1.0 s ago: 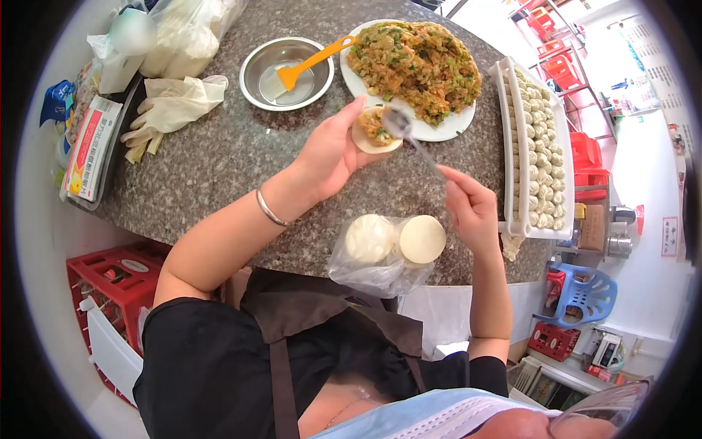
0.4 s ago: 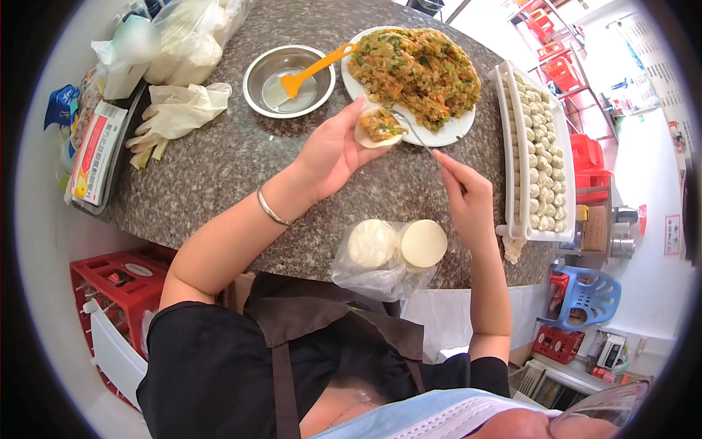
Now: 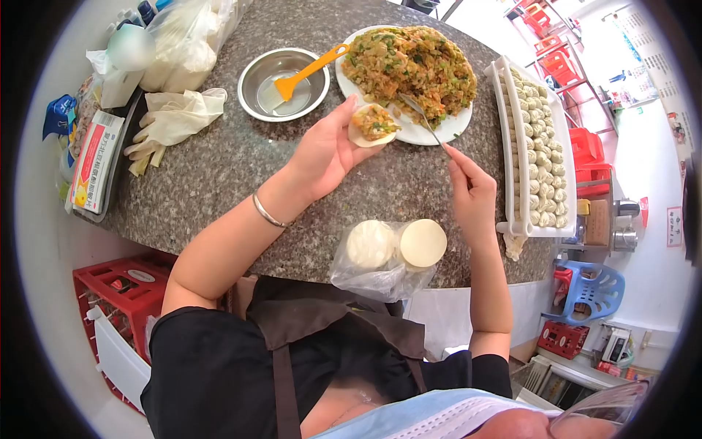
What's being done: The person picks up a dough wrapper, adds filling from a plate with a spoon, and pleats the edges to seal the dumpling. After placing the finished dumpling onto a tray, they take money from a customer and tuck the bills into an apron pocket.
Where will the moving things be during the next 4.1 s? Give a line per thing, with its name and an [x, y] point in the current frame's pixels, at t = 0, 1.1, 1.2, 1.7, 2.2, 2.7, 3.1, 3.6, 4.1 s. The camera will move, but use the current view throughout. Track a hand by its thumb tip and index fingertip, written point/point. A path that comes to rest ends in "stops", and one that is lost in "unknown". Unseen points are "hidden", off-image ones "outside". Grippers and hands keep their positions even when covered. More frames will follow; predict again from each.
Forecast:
metal spoon: [431, 131] [435, 138] [421, 118] stops
dumpling wrapper with filling: [373, 125] [379, 119] [394, 128] [398, 126] [399, 127] [403, 140] [409, 146] stops
left hand: [348, 96]/[376, 100] [386, 125]/[390, 107] [394, 133]/[399, 111] [390, 139]/[393, 117] [390, 139]/[395, 126] [394, 151]/[397, 133] [398, 155]/[405, 144] [397, 157]/[403, 147] [396, 152]/[397, 131]
right hand: [452, 166]/[448, 149] [446, 153]/[445, 134] [422, 155]/[422, 135] [418, 131]/[414, 127] [415, 140]/[417, 129] [422, 143]/[424, 139] stops

